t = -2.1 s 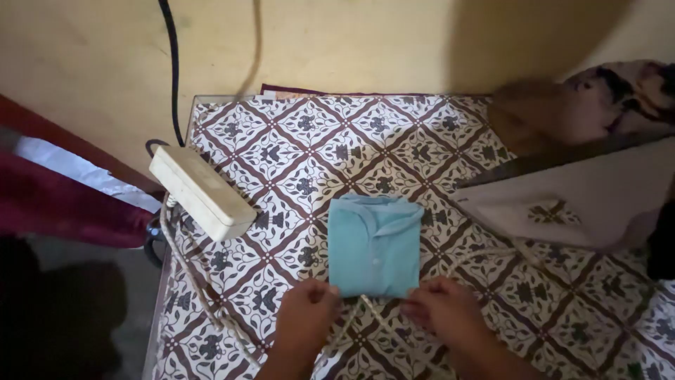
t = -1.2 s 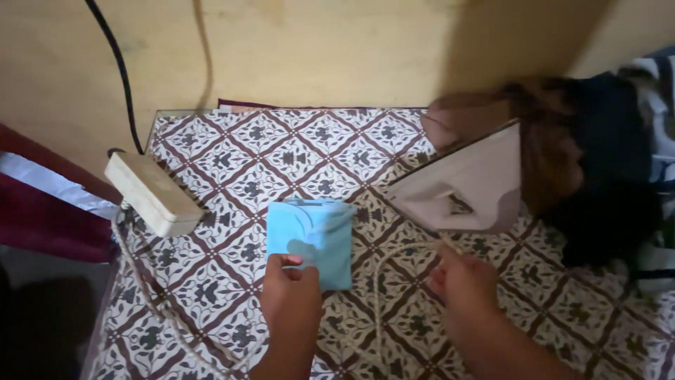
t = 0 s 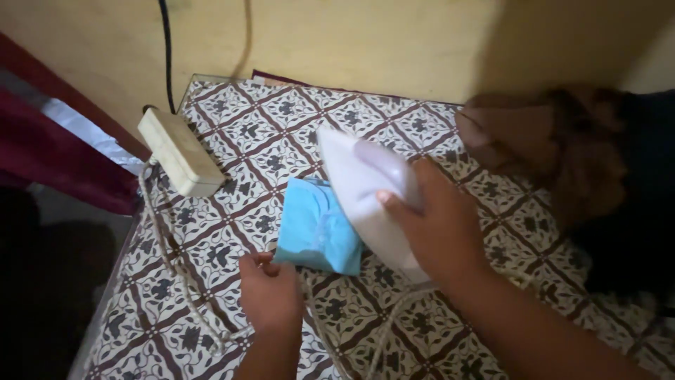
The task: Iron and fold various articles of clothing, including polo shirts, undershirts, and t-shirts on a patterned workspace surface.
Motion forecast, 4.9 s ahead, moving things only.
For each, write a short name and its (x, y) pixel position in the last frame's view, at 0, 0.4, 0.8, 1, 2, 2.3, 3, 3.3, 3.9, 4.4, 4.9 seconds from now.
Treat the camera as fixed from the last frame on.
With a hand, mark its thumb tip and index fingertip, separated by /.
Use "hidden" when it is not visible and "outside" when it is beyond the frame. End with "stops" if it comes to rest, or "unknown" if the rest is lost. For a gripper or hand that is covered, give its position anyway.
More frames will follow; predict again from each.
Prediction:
white and lilac clothes iron: (374, 201) (323, 250) (307, 248) (310, 257) (325, 244) (341, 272) (387, 272) (383, 255) (375, 270) (342, 256) (338, 258)
left hand: (287, 266)/(268, 260) (277, 270)/(264, 270) (278, 271)/(272, 279) (279, 269)/(275, 278) (283, 270)/(279, 276) (281, 269)/(278, 274) stops
right hand: (382, 196)/(408, 191) (320, 254)/(340, 236) (313, 254)/(333, 235) (319, 263)/(337, 241) (329, 247)/(351, 233) (342, 260)/(369, 248) (383, 256)/(415, 250) (382, 249)/(415, 244) (376, 271)/(402, 260) (339, 256)/(366, 238) (331, 256)/(359, 236)

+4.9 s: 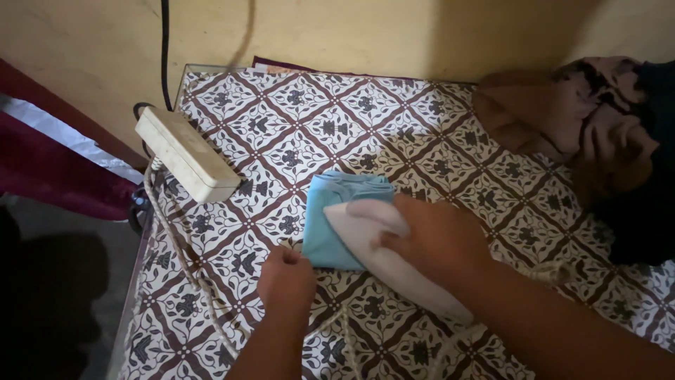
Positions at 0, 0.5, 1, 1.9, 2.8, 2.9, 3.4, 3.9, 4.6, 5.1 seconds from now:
folded light blue buttoned shirt: (326, 227) (326, 227) (354, 217) (366, 118) (403, 203) (389, 191) stops
white and lilac clothes iron: (385, 246) (370, 255) (419, 237) (493, 213) (450, 232) (429, 240) (398, 262) (397, 264) (411, 246) (435, 246)
left hand: (301, 259)/(299, 262) (307, 259)/(296, 258) (335, 250)/(331, 256) (354, 164)/(340, 150) (349, 247)/(339, 246) (349, 248)/(340, 245) (312, 246)/(311, 250) (309, 250)/(307, 252) (329, 240)/(327, 238) (348, 245)/(339, 241)
right hand: (369, 243)/(392, 220) (361, 257)/(378, 231) (420, 222)/(444, 209) (484, 179)/(519, 172) (437, 220)/(460, 208) (422, 231)/(443, 215) (392, 260)/(411, 240) (395, 268)/(413, 244) (405, 245)/(426, 228) (412, 242)/(439, 232)

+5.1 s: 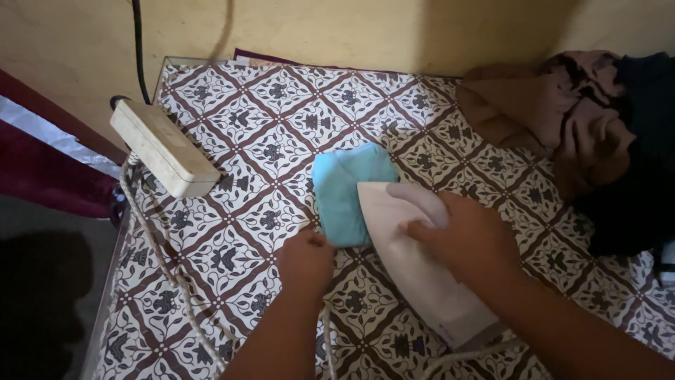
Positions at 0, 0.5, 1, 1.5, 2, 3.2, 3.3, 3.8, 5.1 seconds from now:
white and lilac clothes iron: (417, 248) (393, 245) (386, 231) (435, 228) (435, 253) (454, 242) (443, 238) (440, 250) (424, 220)
left hand: (332, 246)/(324, 243) (326, 248)/(323, 250) (325, 246)/(321, 249) (322, 247)/(320, 251) (326, 251)/(323, 255) (319, 256)/(320, 261) stops
right hand: (394, 244)/(421, 233) (387, 248)/(410, 227) (377, 231)/(405, 214) (427, 216)/(452, 213) (425, 238)/(452, 230) (446, 226)/(481, 225) (434, 223)/(464, 220) (430, 235)/(460, 231) (417, 215)/(452, 202)

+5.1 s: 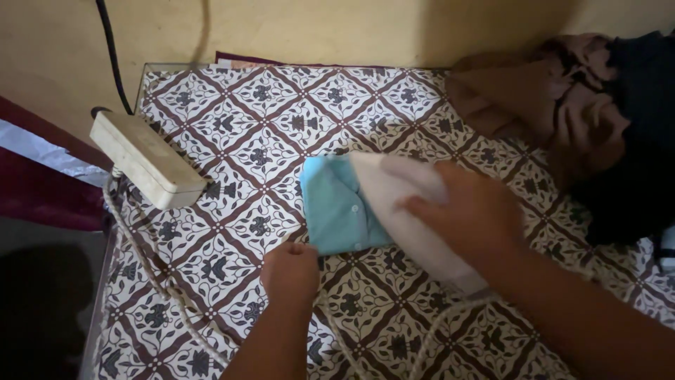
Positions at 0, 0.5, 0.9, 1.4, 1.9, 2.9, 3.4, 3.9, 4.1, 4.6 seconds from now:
folded light blue buttoned shirt: (341, 206) (341, 206) (341, 206) (341, 206) (341, 206) (353, 200) (354, 212) (399, 215) (430, 231) (551, 271)
white and lilac clothes iron: (409, 211) (405, 225) (437, 223) (482, 109) (494, 130) (532, 154) stops
left hand: (310, 249)/(308, 254) (309, 246)/(307, 255) (303, 239)/(297, 239) (358, 182)/(351, 183) (355, 202)/(349, 204) (318, 227)/(303, 224) (333, 222)/(334, 234) (363, 212)/(374, 200) (380, 221)/(391, 217) (491, 250)/(498, 245)
right hand: (402, 206)/(437, 191) (397, 208)/(424, 195) (433, 210)/(464, 207) (480, 111)/(502, 117) (484, 167)/(499, 162) (395, 236)/(407, 217) (394, 228)/(394, 237) (436, 222)/(428, 230) (464, 226)/(457, 231) (570, 253)/(557, 255)

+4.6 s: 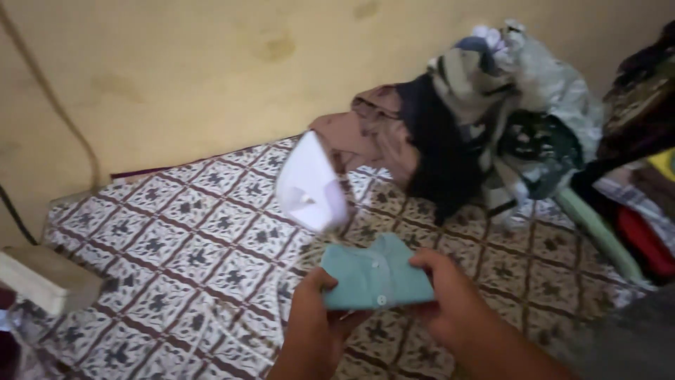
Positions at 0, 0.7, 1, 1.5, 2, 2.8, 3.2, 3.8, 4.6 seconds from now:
folded light blue buttoned shirt: (376, 275) (591, 242) (607, 233) (652, 218) outside outside outside outside outside
left hand: (328, 273)/(348, 267) (500, 233)/(509, 223) (505, 211)/(515, 217) (498, 204)/(506, 221) (592, 183)/(608, 180) (656, 198)/(659, 200) (628, 212)/(618, 208) (627, 187)/(607, 183) (616, 211)/(593, 203)
right hand: (416, 256)/(411, 261) (585, 239)/(568, 241) (596, 242)/(577, 239) (647, 231)/(625, 232) outside outside outside outside outside

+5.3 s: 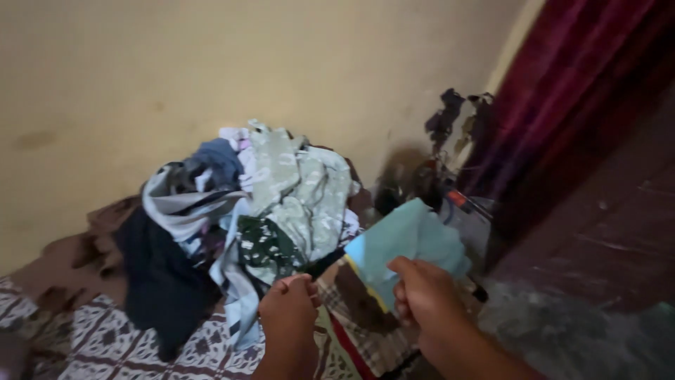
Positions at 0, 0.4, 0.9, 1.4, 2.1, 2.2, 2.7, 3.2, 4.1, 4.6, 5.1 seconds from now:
small white garment: (196, 180) (196, 180) (196, 180) (196, 180) (203, 189) (205, 191) (216, 181) (159, 218) (17, 346) outside outside
left hand: (301, 277)/(310, 279) (244, 280)/(247, 285) (188, 254)/(180, 247) (237, 215)/(231, 199) (235, 219)/(229, 205) (235, 224)/(230, 206) (210, 194)/(219, 212) (134, 187)/(156, 190) outside/(43, 265) outside outside
right hand: (392, 263)/(400, 278) (317, 260)/(325, 274) (266, 247)/(276, 258) (252, 226)/(261, 236) (275, 216)/(279, 228) (273, 215)/(279, 230) (247, 210)/(257, 202) (200, 223)/(201, 227) (69, 291)/(91, 263) outside outside

